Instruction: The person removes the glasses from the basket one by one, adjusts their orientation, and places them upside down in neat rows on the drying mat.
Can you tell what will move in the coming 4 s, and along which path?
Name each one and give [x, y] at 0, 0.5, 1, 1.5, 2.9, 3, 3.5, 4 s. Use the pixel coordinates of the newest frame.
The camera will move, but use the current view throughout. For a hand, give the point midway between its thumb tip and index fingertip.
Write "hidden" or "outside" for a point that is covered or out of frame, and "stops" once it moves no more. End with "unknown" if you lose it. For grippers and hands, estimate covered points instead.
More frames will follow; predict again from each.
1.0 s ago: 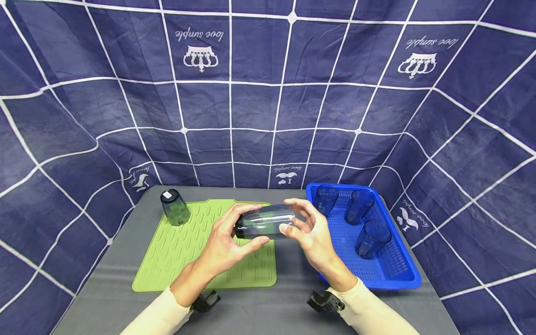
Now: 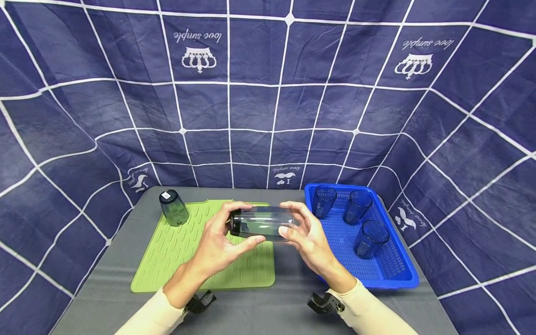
smoky blue drinking glass: [261, 223] [258, 222] [256, 221] [252, 219] [232, 211] [231, 211] [227, 206] [223, 203]
left hand: [253, 226] [248, 220] [247, 214] [243, 210] [225, 202] [224, 201] [222, 196] [218, 192]
right hand: [277, 219] [275, 221] [273, 222] [277, 221] [298, 207] [299, 205] [308, 198] [316, 192]

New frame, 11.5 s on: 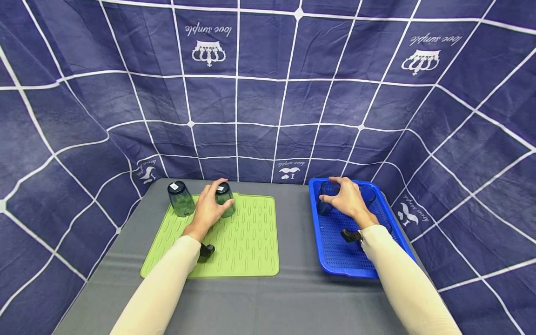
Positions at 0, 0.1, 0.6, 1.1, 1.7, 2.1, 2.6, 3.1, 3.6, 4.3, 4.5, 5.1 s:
smoky blue drinking glass: [327, 197] [328, 197] [330, 198] [330, 195] [331, 193] [329, 194] [322, 197] [318, 199] [314, 203] [305, 208] [303, 211] [295, 214]
left hand: [224, 191] [225, 191] [224, 190] [225, 191] [226, 192] [225, 192] [224, 191] [226, 191] [231, 193] [241, 197] [243, 199] [249, 206]
right hand: [324, 188] [324, 187] [328, 188] [326, 187] [329, 183] [325, 186] [318, 189] [315, 192] [312, 195] [304, 201] [302, 203] [297, 205]

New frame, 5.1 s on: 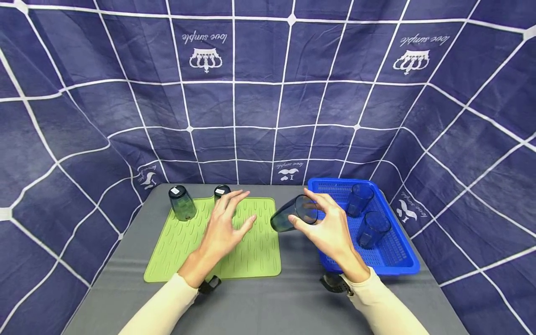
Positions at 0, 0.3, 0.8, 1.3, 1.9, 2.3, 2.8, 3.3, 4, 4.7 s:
smoky blue drinking glass: [294, 213] [289, 215] [288, 216] [285, 217] [279, 220] [277, 221] stops
left hand: [248, 207] [252, 211] [262, 215] [269, 218] [272, 222] [272, 224] [270, 222] stops
right hand: [295, 204] [291, 206] [289, 207] [289, 209] stops

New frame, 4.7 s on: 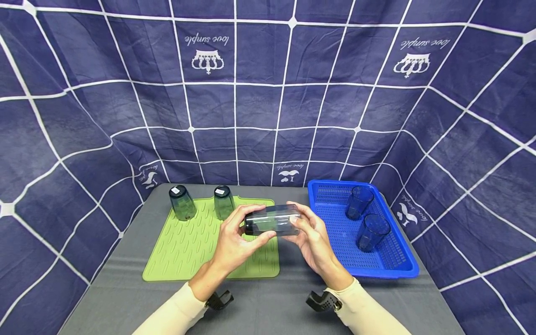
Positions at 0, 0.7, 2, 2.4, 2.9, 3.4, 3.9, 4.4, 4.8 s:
smoky blue drinking glass: [273, 221] [271, 218] [264, 218] [261, 216] [258, 214] [255, 213] [252, 211] [248, 209] [247, 208]
left hand: [266, 224] [263, 221] [258, 222] [255, 220] [252, 218] [249, 217] [246, 215] [240, 212] [240, 210]
right hand: [286, 213] [284, 211] [296, 210] [301, 210] [307, 209] [313, 208] [320, 208] [331, 205] [341, 204]

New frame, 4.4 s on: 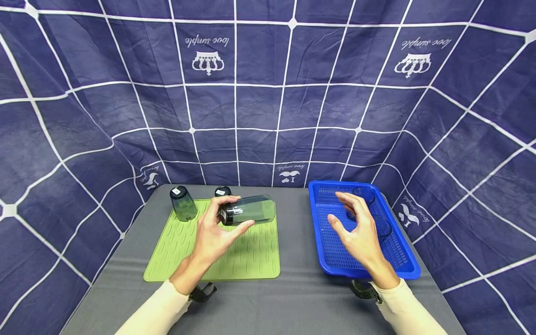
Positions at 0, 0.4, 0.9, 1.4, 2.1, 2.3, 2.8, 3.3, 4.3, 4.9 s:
smoky blue drinking glass: [248, 210] [247, 209] [246, 206] [247, 203] [249, 198] [250, 197] [251, 194] [253, 194] [256, 198] [259, 200]
left hand: [240, 213] [240, 211] [241, 206] [242, 203] [245, 196] [246, 193] [248, 189] [251, 188] [254, 190] [258, 193]
right hand: [331, 206] [341, 205] [353, 206] [362, 207] [370, 209] [371, 210] [370, 214] [370, 217] [368, 224] [367, 225]

